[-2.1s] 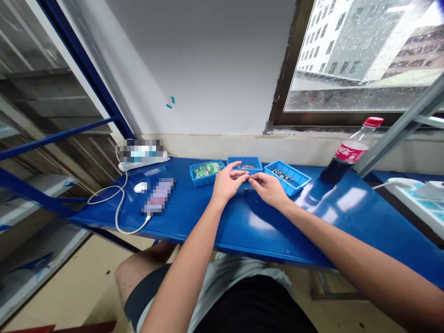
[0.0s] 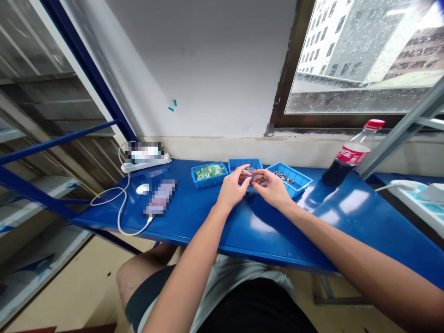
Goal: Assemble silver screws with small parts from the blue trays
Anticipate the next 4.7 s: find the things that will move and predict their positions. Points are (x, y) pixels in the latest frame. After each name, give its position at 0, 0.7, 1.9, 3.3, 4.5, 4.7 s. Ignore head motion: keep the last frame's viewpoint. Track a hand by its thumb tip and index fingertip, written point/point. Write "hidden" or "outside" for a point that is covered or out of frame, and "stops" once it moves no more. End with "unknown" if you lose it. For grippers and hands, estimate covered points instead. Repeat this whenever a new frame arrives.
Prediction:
left hand: (249, 180)/(252, 167) (249, 180)/(251, 170) (254, 180)/(247, 183) (251, 189)/(252, 186) (251, 179)/(251, 180) (252, 180)/(251, 180)
right hand: (252, 183)/(252, 175) (252, 178)/(253, 182) (252, 186)/(248, 185) (255, 173)/(253, 176) (252, 183)/(250, 176) (253, 183)/(251, 181)

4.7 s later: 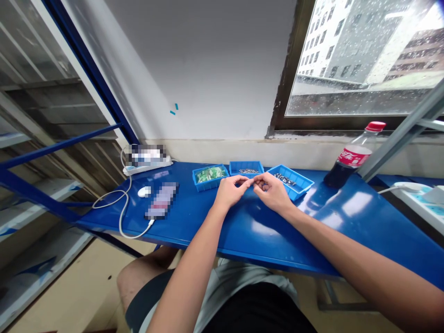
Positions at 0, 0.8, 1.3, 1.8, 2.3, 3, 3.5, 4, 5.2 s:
left hand: (253, 182)/(252, 183) (247, 190)/(254, 174) (248, 188)/(250, 169) (253, 186)/(255, 184) (248, 187)/(254, 178) (250, 182)/(246, 172) (249, 181)/(247, 167) (249, 185)/(252, 176) (238, 172)/(241, 169)
right hand: (255, 185)/(253, 183) (250, 187)/(251, 184) (254, 189)/(251, 181) (255, 188)/(252, 183) (251, 186)/(253, 180) (254, 181)/(255, 176) (255, 182)/(256, 176) (252, 184)/(252, 181) (239, 210)/(229, 203)

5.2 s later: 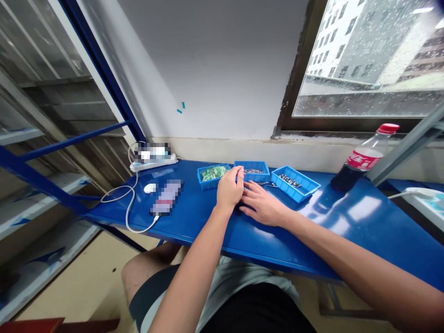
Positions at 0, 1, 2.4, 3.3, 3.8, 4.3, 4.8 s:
silver screw with small fitting: hidden (249, 185) (256, 183) (256, 184) (254, 185) (258, 182) (255, 186)
left hand: (242, 171)/(246, 168) (246, 174)/(250, 174) (252, 186)/(258, 179) (255, 185)/(259, 182) (251, 189)/(259, 180) (258, 184)/(260, 185) (252, 188)/(256, 183)
right hand: (242, 209)/(233, 202) (255, 192)/(245, 192) (256, 184)/(259, 184) stops

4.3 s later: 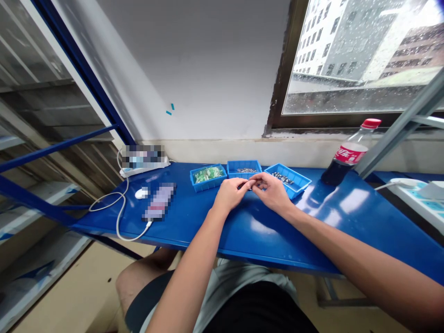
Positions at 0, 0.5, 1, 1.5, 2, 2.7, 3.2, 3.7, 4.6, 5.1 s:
left hand: (251, 184)/(254, 184) (246, 188)/(250, 183) (250, 183)/(252, 183) (247, 187)/(250, 185) (248, 184)/(244, 172) (249, 184)/(250, 174) (251, 194)/(256, 180) (245, 190)/(251, 183) (253, 183)/(252, 184) (247, 190)/(251, 187)
right hand: (253, 186)/(251, 182) (250, 186)/(250, 184) (253, 187)/(250, 185) (250, 185)/(249, 184) (251, 182)/(252, 175) (254, 182)/(252, 177) (272, 173)/(267, 171) (256, 183)/(250, 182) (255, 187)/(251, 184) (250, 186)/(250, 186)

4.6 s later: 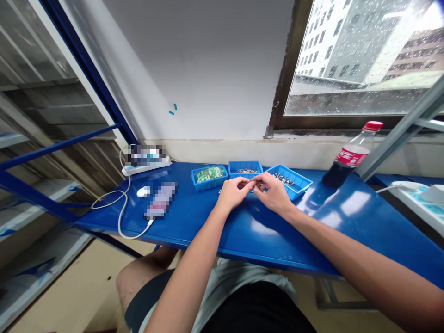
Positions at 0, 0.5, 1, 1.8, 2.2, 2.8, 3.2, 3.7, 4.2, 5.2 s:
left hand: (254, 184)/(253, 184) (248, 190)/(252, 187) (251, 184)/(252, 185) (248, 186)/(251, 183) (249, 182)/(244, 179) (250, 183)/(248, 176) (250, 182)/(244, 166) (249, 180)/(242, 168) (253, 184)/(245, 173) (255, 198)/(259, 196)
right hand: (256, 187)/(252, 185) (251, 187)/(251, 186) (256, 187)/(252, 185) (251, 185)/(253, 184) (253, 182)/(257, 179) (252, 183)/(257, 179) (253, 182)/(256, 179) (251, 183)/(254, 181) (254, 185)/(253, 179) (271, 176)/(265, 175)

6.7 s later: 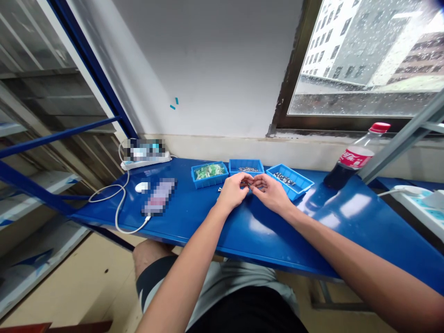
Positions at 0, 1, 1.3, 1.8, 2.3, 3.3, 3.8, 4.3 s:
left hand: (245, 189)/(255, 182) (254, 184)/(254, 184) (250, 186)/(251, 178) (249, 186)/(255, 177) (253, 186)/(255, 183) (255, 183)/(255, 187) (250, 186)/(252, 183) (249, 182)/(248, 170)
right hand: (251, 187)/(252, 183) (254, 188)/(252, 180) (253, 183)/(253, 181) (253, 188)/(253, 182) (255, 188)/(251, 184) (255, 186)/(253, 183) (251, 184)/(253, 183) (253, 181)/(258, 176)

